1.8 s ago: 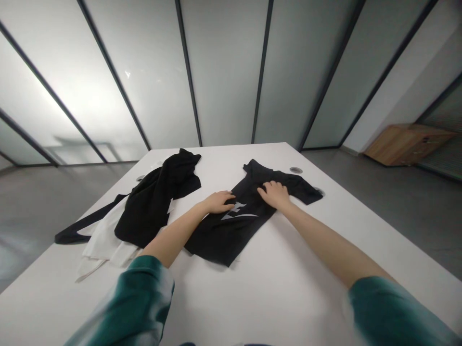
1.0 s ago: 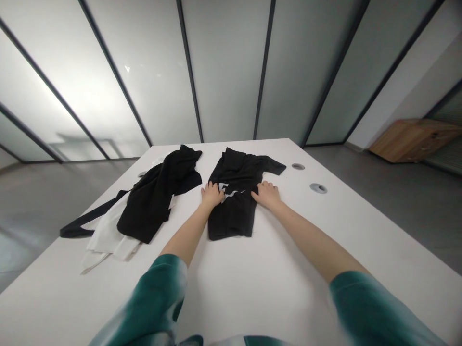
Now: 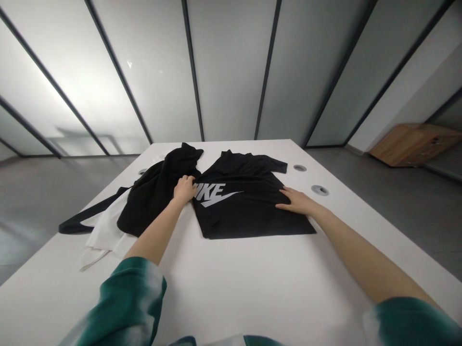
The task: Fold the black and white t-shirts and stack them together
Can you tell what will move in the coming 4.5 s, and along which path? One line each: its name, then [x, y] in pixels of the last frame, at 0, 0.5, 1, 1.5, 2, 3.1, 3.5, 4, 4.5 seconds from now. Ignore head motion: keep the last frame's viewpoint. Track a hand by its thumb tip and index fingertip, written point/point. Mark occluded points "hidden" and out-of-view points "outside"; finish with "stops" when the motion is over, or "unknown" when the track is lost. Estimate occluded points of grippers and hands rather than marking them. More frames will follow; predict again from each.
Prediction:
black Nike t-shirt: [243, 193] [244, 194] [243, 194] [244, 196] [246, 203] [245, 202] [245, 209] [239, 209] [241, 209]
left hand: [194, 187]/[195, 180] [212, 206]/[212, 207] [215, 197]/[214, 191] [223, 201]/[219, 190] [228, 195]/[223, 187] [227, 187]/[219, 180] [232, 190]/[225, 188] [195, 170]/[184, 165] [230, 188]/[219, 180]
right hand: [275, 203]/[278, 189] [262, 198]/[265, 189] [261, 191]/[263, 185] [265, 197]/[270, 189] [265, 194]/[268, 188] [260, 186]/[266, 180] [262, 192]/[267, 185] [262, 192]/[267, 185] [260, 187]/[268, 181]

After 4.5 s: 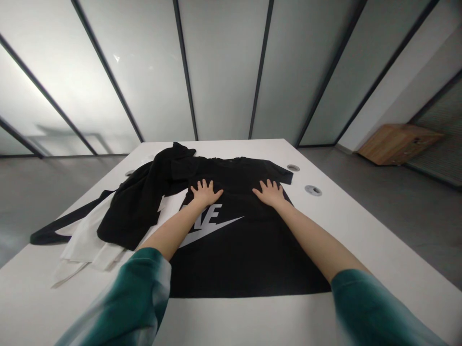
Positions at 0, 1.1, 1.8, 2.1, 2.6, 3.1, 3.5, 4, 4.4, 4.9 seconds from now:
right hand: [254, 188]/[261, 181] [272, 176]/[275, 173] [253, 185]/[257, 179] [249, 189]/[255, 181] [249, 188]/[255, 181] [287, 174]/[288, 174] [287, 175]/[292, 174] [282, 165]/[285, 155] [253, 166]/[251, 163] [238, 178]/[236, 172]

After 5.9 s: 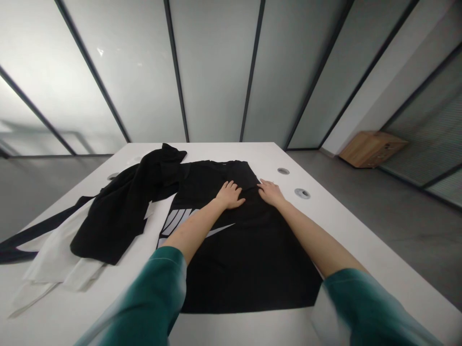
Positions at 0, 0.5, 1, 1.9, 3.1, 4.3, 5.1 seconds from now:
left hand: [246, 199]/[241, 189] [245, 203]/[243, 194] [222, 197]/[213, 186] [207, 188]/[200, 182] [188, 170]/[194, 159] [192, 186]/[191, 179] [212, 185]/[208, 176]
right hand: [259, 189]/[256, 186] [240, 175]/[243, 170] [239, 187]/[243, 178] [233, 199]/[237, 189] [233, 199]/[236, 189] [241, 186]/[243, 182] [225, 182]/[227, 174]

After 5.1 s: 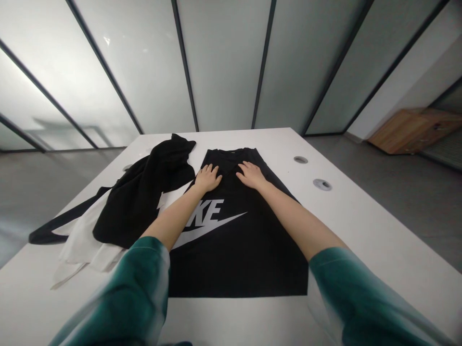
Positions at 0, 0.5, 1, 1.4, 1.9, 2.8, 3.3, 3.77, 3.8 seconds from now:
black Nike t-shirt: [234, 207] [234, 206] [235, 207] [235, 205] [234, 191] [233, 190] [233, 184] [233, 181] [233, 180]
left hand: [221, 175]/[217, 167] [218, 179]/[213, 171] [221, 182]/[213, 172] [221, 201]/[214, 187] [221, 188]/[214, 175] [185, 208]/[189, 203] [191, 214]/[192, 205] [195, 222]/[194, 205] [195, 222]/[194, 204]
right hand: [235, 173]/[238, 165] [241, 177]/[246, 169] [250, 176]/[255, 169] [252, 204]/[254, 190] [250, 190]/[253, 179] [284, 207]/[280, 198] [282, 208]/[280, 203] [280, 213]/[277, 203] [279, 213]/[277, 201]

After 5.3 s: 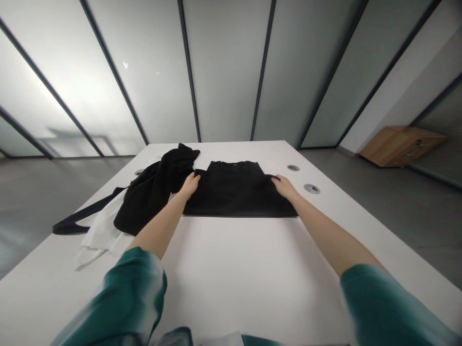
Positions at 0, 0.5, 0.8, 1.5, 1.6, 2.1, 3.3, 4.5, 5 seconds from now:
black Nike t-shirt: [236, 191] [238, 206] [240, 208] [237, 199] [237, 198] [237, 196] [244, 193] stops
left hand: [200, 176]/[203, 176] [202, 197]/[203, 200] unknown
right hand: [271, 179]/[267, 180] [273, 199]/[269, 201] [288, 177]/[282, 178] [280, 184]/[276, 184] [280, 179]/[277, 179] [268, 185]/[269, 177] [253, 193]/[255, 184] [270, 181]/[268, 180] [272, 177]/[269, 174]

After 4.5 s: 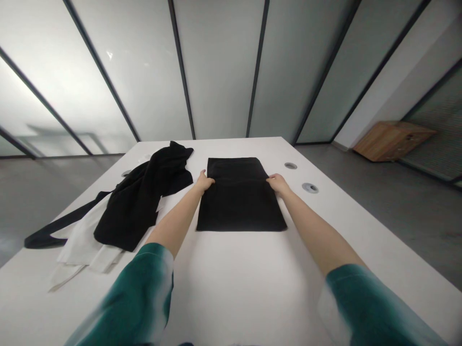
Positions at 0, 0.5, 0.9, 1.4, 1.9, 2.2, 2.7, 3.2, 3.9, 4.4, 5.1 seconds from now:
black Nike t-shirt: [238, 191] [237, 192] [234, 163] [232, 189] [231, 191] [231, 192] [234, 193] [232, 192] [243, 190] [230, 196] [232, 195]
right hand: [267, 181]/[265, 179] [269, 177]/[266, 173] [272, 145]/[271, 144] [271, 191]/[269, 187] [249, 187]/[250, 177] [248, 195]/[250, 187] [256, 174]/[257, 170] [246, 186]/[245, 182] [252, 196]/[251, 190] [257, 194]/[254, 190] [249, 189]/[250, 191]

